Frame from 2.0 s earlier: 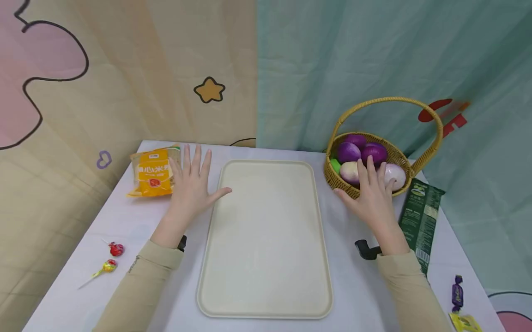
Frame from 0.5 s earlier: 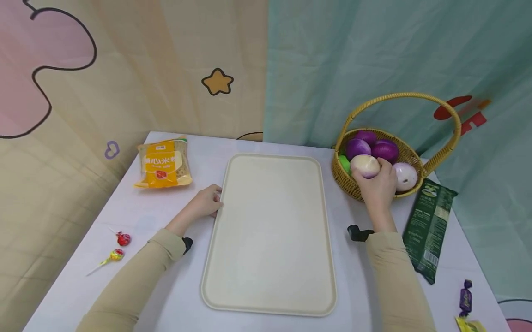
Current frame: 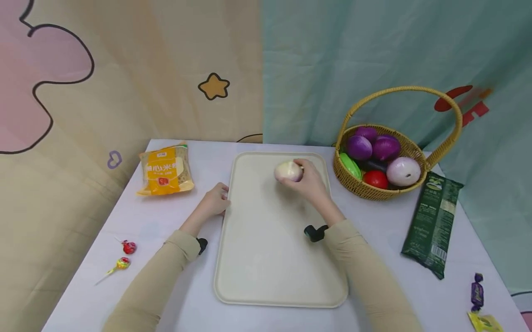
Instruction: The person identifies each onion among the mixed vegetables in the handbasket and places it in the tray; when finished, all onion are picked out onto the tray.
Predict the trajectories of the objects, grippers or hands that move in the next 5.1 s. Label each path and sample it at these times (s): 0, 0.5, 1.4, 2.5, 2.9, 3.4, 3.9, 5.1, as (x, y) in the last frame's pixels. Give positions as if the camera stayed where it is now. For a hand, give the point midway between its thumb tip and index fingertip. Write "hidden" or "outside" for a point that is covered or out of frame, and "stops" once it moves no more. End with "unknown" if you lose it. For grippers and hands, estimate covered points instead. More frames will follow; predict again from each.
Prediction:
cream onion with purple base: (288, 172) (257, 184) stops
pale white-lilac onion: (403, 172) (403, 172) (403, 172) (402, 171) (393, 165) (301, 171) (285, 181) (283, 181)
left hand: (226, 197) (226, 207) (224, 211) stops
right hand: (287, 170) (255, 181) (341, 162) (406, 165) (395, 160) (302, 167) (285, 176) (390, 137)

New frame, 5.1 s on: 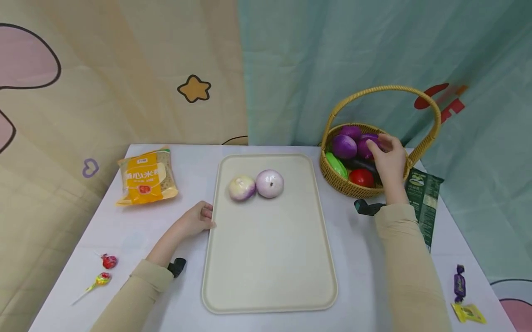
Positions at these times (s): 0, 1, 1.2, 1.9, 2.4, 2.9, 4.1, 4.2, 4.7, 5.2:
dark magenta onion: (369, 146) (370, 146) (377, 147) (300, 181) (297, 185) stops
violet onion: (344, 147) (344, 147) (344, 147) (344, 147) (344, 147) (344, 147) (345, 145) (345, 146) (344, 149) (268, 201)
right hand: (373, 136) (375, 147) (381, 145) (304, 176) (303, 182) (310, 176) (347, 143) (348, 144) (349, 148) (269, 199)

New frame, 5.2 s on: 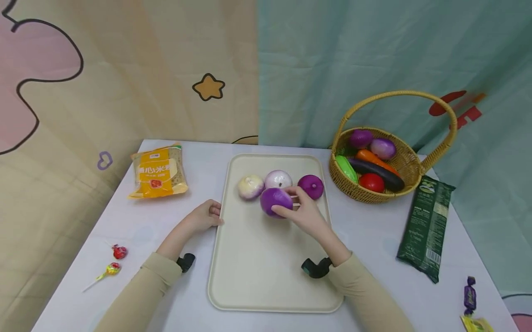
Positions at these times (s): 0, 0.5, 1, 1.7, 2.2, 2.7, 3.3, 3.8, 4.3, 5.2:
violet onion: (276, 202) (247, 224) stops
light purple onion: (382, 148) (382, 148) (382, 148) (382, 148) (382, 148) (382, 149) (387, 144) (342, 163) (289, 214) (284, 223)
right hand: (277, 199) (249, 219) (252, 215) (323, 153) (397, 122) (392, 140) (395, 137) (349, 156) (293, 208) (288, 212)

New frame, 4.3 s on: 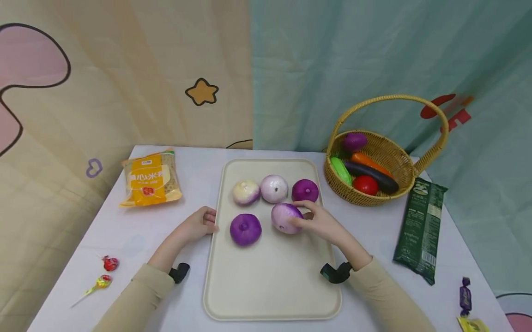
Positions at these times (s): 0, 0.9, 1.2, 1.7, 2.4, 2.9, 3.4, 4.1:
light purple onion: (286, 219) (281, 228) stops
dark magenta onion: (355, 141) (355, 141) (355, 141) (355, 141) (355, 144) (354, 143) (360, 143) (320, 223)
right hand: (290, 212) (285, 216) (301, 194) (362, 126) (359, 140) (355, 140) (361, 138) (320, 221)

